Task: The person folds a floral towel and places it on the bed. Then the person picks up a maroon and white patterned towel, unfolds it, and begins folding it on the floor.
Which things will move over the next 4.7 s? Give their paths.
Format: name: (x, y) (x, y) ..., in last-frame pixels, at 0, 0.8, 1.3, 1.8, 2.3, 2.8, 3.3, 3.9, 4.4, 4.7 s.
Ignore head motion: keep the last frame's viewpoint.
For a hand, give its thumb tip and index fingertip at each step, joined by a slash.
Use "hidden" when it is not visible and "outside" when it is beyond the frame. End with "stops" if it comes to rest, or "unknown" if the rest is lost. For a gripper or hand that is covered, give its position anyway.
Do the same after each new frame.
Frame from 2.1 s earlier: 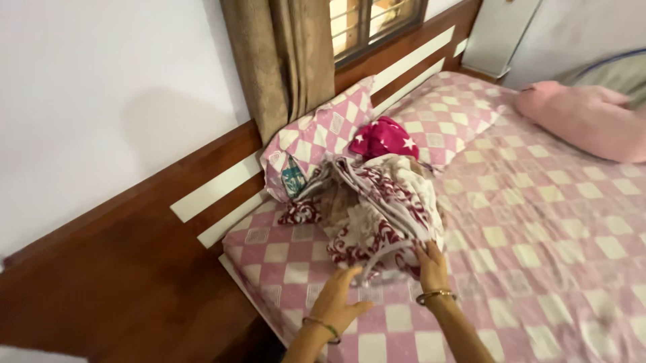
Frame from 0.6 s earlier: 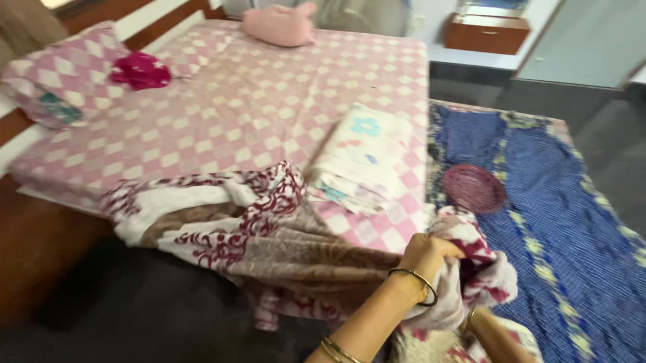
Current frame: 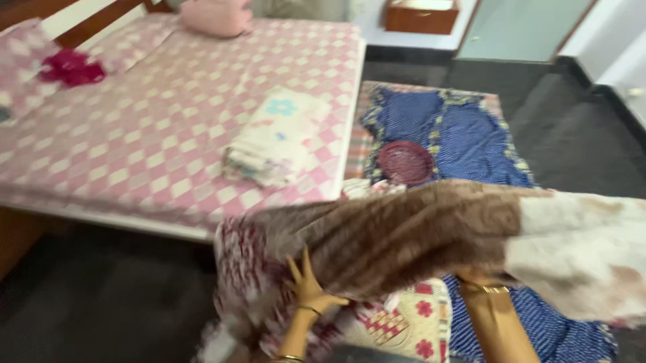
maroon and white patterned towel: (404, 247) (644, 170) (573, 203) (563, 185) (550, 203) (569, 195) (597, 212) (500, 214) (595, 234) (583, 240)
left hand: (347, 304)/(305, 244) (628, 87)/(591, 57) (560, 163)/(567, 137) (557, 134)/(542, 137) (586, 137)/(573, 140) (468, 167)/(462, 164) (593, 139)/(589, 135) (455, 118)/(447, 123) (577, 200)/(565, 173) (606, 175)/(591, 171)
right hand: (448, 197)/(449, 179) outside (571, 132)/(567, 126) (553, 132)/(549, 130) (534, 181)/(525, 176) outside/(643, 121) (572, 164)/(565, 146) (510, 216)/(511, 224) (586, 176)/(576, 179) (546, 206)/(544, 201)

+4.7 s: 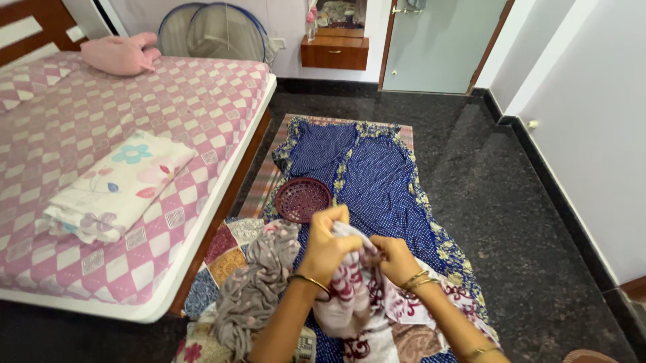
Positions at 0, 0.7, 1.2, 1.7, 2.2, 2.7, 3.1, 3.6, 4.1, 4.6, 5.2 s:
maroon and white patterned towel: (368, 302) (364, 288) (402, 309) (373, 284) (375, 266) (368, 293) (390, 317) (395, 325) (400, 293) (399, 321) (367, 305)
left hand: (359, 238)/(340, 236) (296, 217)/(276, 218) (394, 265)/(383, 252) (364, 218)/(351, 211) (306, 207)/(287, 202) (323, 239)/(295, 195) (364, 255)/(367, 224) (361, 249)/(344, 243) (335, 238)/(322, 226) (388, 275)/(384, 254) (331, 239)/(316, 232)
right hand: (372, 256)/(371, 250) (400, 225)/(396, 236) (395, 250)/(390, 237) (415, 272)/(416, 267) (441, 186)/(423, 185) (385, 229)/(390, 239) (362, 249)/(369, 254) (403, 312)/(418, 310) (442, 199)/(438, 213) (381, 248)/(392, 256) (413, 285)/(421, 293)

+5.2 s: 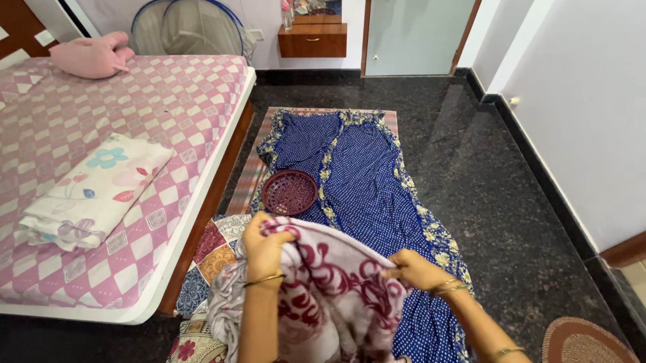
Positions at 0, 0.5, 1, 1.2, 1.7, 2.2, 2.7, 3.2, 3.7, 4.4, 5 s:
maroon and white patterned towel: (333, 297) (362, 319) (344, 303) (349, 290) (364, 311) (348, 291) (376, 281) (348, 329) (349, 342) (347, 355) (338, 360)
left hand: (294, 234)/(277, 229) (353, 269)/(353, 243) (340, 248)/(329, 236) (320, 230)/(307, 220) (351, 245)/(355, 220) (309, 231)/(301, 224) (328, 213)/(305, 214) (327, 251)/(345, 259) (344, 287)/(345, 282) (345, 291)/(345, 299) (355, 300)/(353, 278)
right hand: (383, 276)/(390, 283) (341, 255)/(342, 260) (369, 301)/(374, 303) (401, 250)/(400, 256) (342, 225)/(342, 233) (407, 274)/(406, 275) (458, 222)/(450, 223) (343, 266)/(347, 261) (351, 285)/(347, 279) (352, 297)/(351, 289) (359, 296)/(355, 279)

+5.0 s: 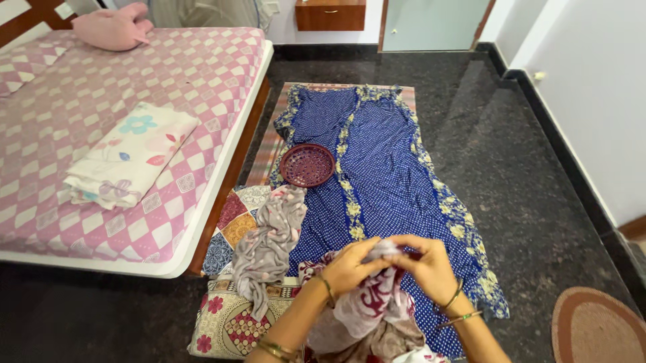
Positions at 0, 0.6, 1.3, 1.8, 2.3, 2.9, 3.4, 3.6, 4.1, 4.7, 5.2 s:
maroon and white patterned towel: (368, 313) (359, 281) (380, 278) (396, 321) (363, 246) (339, 233) (374, 296) (398, 317) (403, 314) (403, 309) (401, 308)
left hand: (384, 261)/(381, 242) (359, 193)/(355, 191) (347, 194)/(351, 191) (405, 240)/(400, 230) (289, 167)/(291, 165) (104, 165)/(114, 167) (375, 205)/(375, 202) (416, 242)/(408, 239) (407, 224)/(397, 228) (402, 208)/(393, 218) (382, 209)/(375, 222)
right hand: (389, 256)/(384, 242) (372, 312)/(373, 303) (445, 293)/(445, 289) (389, 282)/(382, 265) (412, 218)/(416, 217) (379, 182)/(372, 167) (414, 294)/(414, 266) (415, 285)/(414, 258) (417, 270)/(412, 258) (400, 298)/(410, 290) (391, 294)/(399, 283)

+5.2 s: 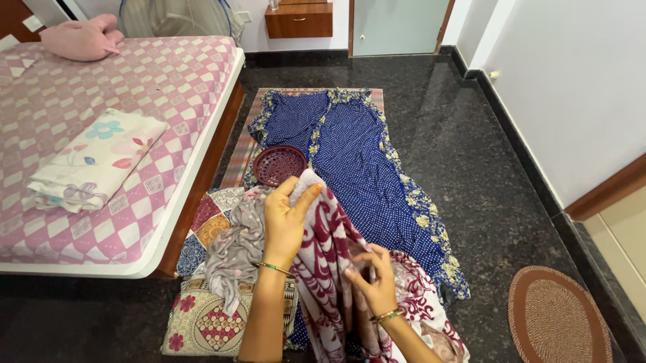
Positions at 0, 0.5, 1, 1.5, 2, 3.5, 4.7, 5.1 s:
maroon and white patterned towel: (348, 282) (348, 281) (329, 259) (346, 287) (339, 294) (343, 302) (373, 270) (376, 278)
left hand: (319, 188)/(314, 200) (318, 187)/(307, 200) (203, 181)/(206, 178) (302, 211)/(301, 213) (281, 232)/(281, 224) (302, 248)/(291, 238) (303, 233)/(292, 233) (329, 203)/(318, 209)
right hand: (346, 273)/(354, 263) (352, 280)/(358, 278) (407, 229)/(411, 228) (360, 291)/(352, 287) (343, 278)/(339, 281) (350, 260)/(350, 264) (454, 185)/(446, 179) (393, 263)/(410, 241)

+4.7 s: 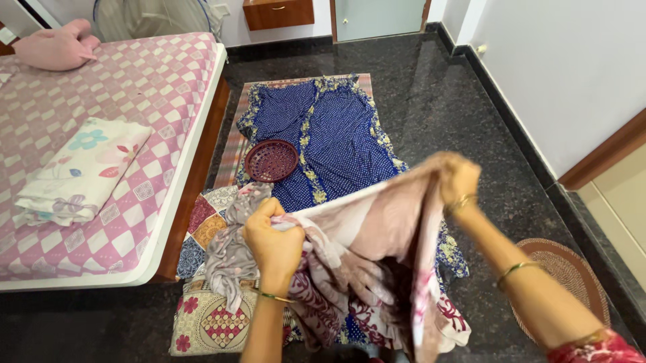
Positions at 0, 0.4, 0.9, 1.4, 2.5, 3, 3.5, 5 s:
maroon and white patterned towel: (363, 257) (367, 265) (380, 275) (373, 265) (357, 249) (350, 259) (345, 244) (367, 292)
left hand: (289, 226)/(276, 226) (313, 194)/(302, 201) (328, 202)/(319, 204) (318, 194)/(305, 196) (259, 188)/(232, 190) (251, 187)/(228, 190) (209, 196)/(184, 195) (322, 249)/(307, 244)
right hand: (444, 167)/(436, 161) (387, 248)/(402, 225) (341, 255)/(352, 255) (341, 258)/(349, 250) (490, 224)/(482, 224) (468, 269)/(466, 255) (492, 169)/(494, 161) (361, 249)/(355, 237)

